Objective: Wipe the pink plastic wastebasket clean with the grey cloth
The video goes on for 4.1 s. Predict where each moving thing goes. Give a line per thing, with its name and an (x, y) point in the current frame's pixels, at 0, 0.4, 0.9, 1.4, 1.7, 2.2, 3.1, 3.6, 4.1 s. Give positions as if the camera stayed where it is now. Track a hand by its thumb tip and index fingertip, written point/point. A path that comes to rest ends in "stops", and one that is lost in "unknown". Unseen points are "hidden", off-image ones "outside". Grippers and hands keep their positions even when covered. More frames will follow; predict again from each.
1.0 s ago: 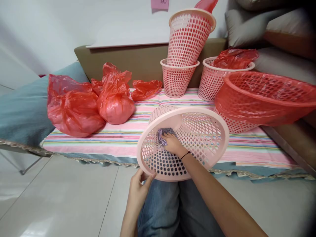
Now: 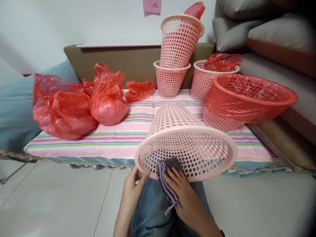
pink perforated plastic wastebasket: (184, 144) (181, 143) (182, 145) (182, 145) (182, 144) (183, 144) (189, 152) (219, 142) (177, 146)
grey cloth with purple edging: (169, 179) (174, 175) (175, 163) (163, 139) (162, 138) (164, 145) (196, 156) (177, 157) (163, 157)
left hand: (150, 171)/(147, 167) (148, 172)/(147, 170) (145, 171)/(140, 163) (144, 173)/(140, 165) (151, 170)/(142, 161) (155, 174)/(150, 175) (149, 181)/(147, 177) (169, 180)/(167, 174) (147, 166)/(144, 173)
right hand: (177, 200)/(162, 175) (175, 186)/(170, 167) (177, 170)/(171, 156) (161, 144)/(159, 134) (161, 145)/(160, 132) (169, 153)/(160, 145) (201, 176)/(191, 157) (192, 171)/(184, 153) (166, 176)/(156, 157)

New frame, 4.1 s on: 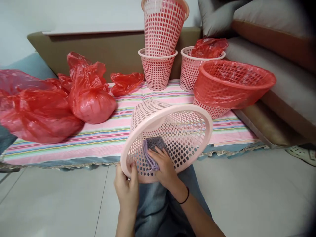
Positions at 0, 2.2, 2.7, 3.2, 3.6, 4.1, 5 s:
pink perforated plastic wastebasket: (165, 139) (164, 139) (169, 139) (170, 139) (170, 138) (171, 138) (174, 138)
grey cloth with purple edging: (154, 151) (161, 154) (161, 154) (159, 153) (161, 151) (160, 151) (161, 167)
left hand: (135, 162)/(132, 169) (134, 164)/(132, 162) (134, 164)/(132, 163) (137, 164)/(135, 163) (138, 163)/(136, 165) stops

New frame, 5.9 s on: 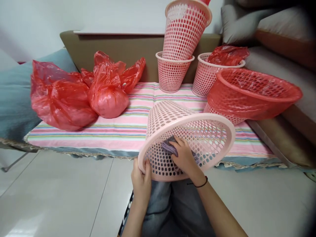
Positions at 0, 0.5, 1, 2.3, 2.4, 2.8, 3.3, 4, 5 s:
pink perforated plastic wastebasket: (183, 141) (185, 140) (183, 138) (183, 139) (183, 138) (184, 139) (186, 140) (188, 143) (192, 149)
grey cloth with purple edging: (173, 147) (174, 147) (159, 158) (173, 136) (167, 133) (167, 141) (168, 163) (170, 184) (170, 137)
left hand: (149, 160)/(146, 158) (148, 159)/(146, 160) (149, 159)/(146, 158) (150, 157)/(148, 158) (150, 157)/(148, 157) (149, 157)/(148, 159) (148, 157)/(145, 157) (144, 153)/(143, 160) (151, 165)/(152, 173)
right hand: (176, 153)/(170, 141) (173, 150)/(172, 142) (158, 150)/(156, 145) (168, 130)/(166, 125) (165, 132)/(164, 127) (164, 139)/(163, 136) (169, 169)/(162, 158) (171, 194)/(159, 180) (170, 140)/(163, 136)

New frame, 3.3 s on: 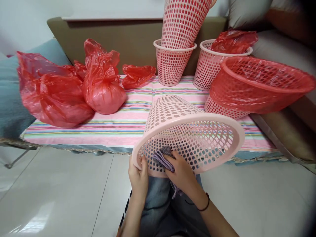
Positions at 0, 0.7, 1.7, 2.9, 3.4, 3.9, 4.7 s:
pink perforated plastic wastebasket: (185, 137) (187, 141) (191, 146) (189, 149) (189, 148) (192, 154) (184, 141)
grey cloth with purple edging: (166, 161) (167, 183) (168, 133) (170, 177) hidden hidden (169, 128)
left hand: (145, 156)/(143, 156) (140, 152)/(139, 159) (147, 165)/(150, 172) (140, 161)/(143, 166) (140, 161)/(142, 167) (139, 158)/(140, 166) (144, 140)/(145, 150)
right hand: (167, 167)/(160, 155) (169, 193)/(157, 179) (168, 136)/(162, 132) (172, 186)/(160, 176) unknown

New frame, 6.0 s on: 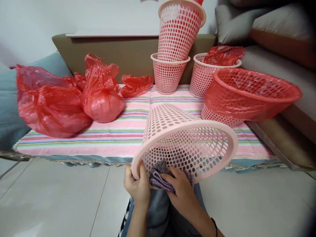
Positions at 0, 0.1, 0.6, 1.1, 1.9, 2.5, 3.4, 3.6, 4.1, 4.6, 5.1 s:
pink perforated plastic wastebasket: (182, 145) (181, 146) (182, 144) (179, 147) (184, 145) (181, 145) (173, 146) (173, 146) (175, 146) (175, 146) (172, 143)
grey cloth with purple edging: (163, 178) (163, 184) (162, 184) (172, 176) (173, 170) (185, 163) (183, 163) (182, 162) (182, 162) (158, 149) (157, 143)
left hand: (140, 161)/(139, 172) (139, 161)/(138, 173) (139, 164)/(137, 179) (138, 164)/(136, 177) (151, 170)/(148, 185) (145, 164)/(142, 180) (137, 167)/(137, 182) (136, 168)/(137, 182) (139, 168)/(138, 183) (143, 167)/(142, 181) (143, 165)/(141, 179)
right hand: (171, 189)/(157, 175) (170, 194)/(155, 181) (165, 193)/(154, 181) (177, 186)/(164, 172) (176, 179)/(168, 163) (188, 170)/(181, 157) (182, 170)/(178, 159) (181, 170)/(178, 160) (184, 170)/(178, 159) (161, 153)/(158, 147) (160, 146)/(159, 144)

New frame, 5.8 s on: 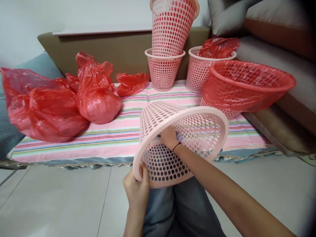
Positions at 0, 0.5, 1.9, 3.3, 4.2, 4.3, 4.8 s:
pink perforated plastic wastebasket: (179, 142) (176, 141) (196, 145) (182, 145) (183, 145) (182, 145) (185, 143)
grey cloth with purple edging: (168, 136) hidden (188, 138) (172, 188) (161, 139) (161, 136) (168, 153)
left hand: (146, 164)/(145, 180) (147, 167)/(146, 184) (159, 165)/(158, 175) (140, 161)/(139, 175) (144, 162)/(142, 178) stops

